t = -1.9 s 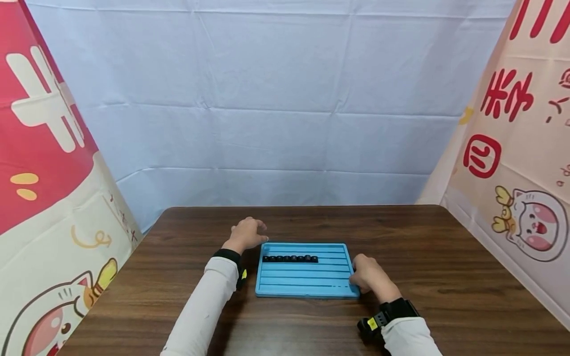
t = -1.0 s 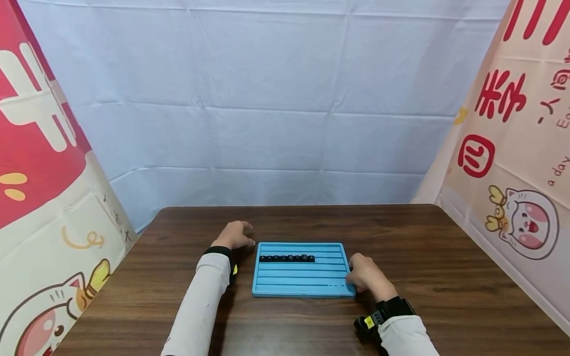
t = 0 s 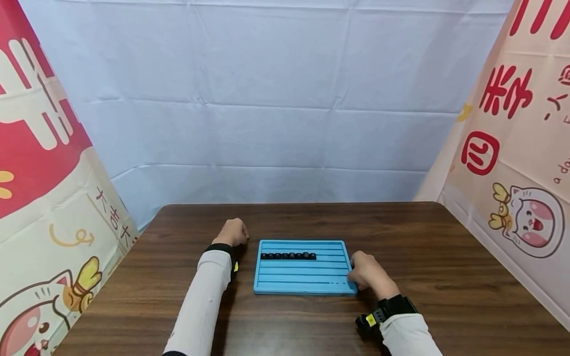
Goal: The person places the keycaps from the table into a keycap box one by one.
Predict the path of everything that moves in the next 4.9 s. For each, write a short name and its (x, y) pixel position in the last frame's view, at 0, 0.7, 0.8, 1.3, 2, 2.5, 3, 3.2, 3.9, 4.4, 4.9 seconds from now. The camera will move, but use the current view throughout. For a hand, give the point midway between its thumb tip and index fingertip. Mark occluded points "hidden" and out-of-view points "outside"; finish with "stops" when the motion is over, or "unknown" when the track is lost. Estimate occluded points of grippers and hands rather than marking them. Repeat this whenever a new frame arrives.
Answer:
black keycap: hidden hidden hidden hidden (249, 229) (251, 230) (252, 230) (255, 230) (273, 235) (278, 238) (283, 239)
left hand: (253, 239) (251, 233) (252, 230) (254, 228) (259, 231) (260, 232) (263, 233) (266, 232) (283, 238) (286, 241) (291, 242)

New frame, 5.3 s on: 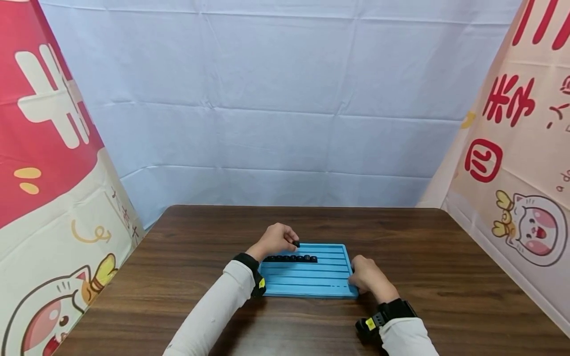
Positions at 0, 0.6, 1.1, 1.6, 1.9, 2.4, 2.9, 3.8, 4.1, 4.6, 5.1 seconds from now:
black keycap: (297, 243) (308, 247) (316, 250) (322, 254) (324, 257) stops
left hand: (304, 246) (315, 250) (323, 252) (329, 256) (331, 259) (330, 261) (329, 259) (319, 246) (314, 244) (293, 237) unknown

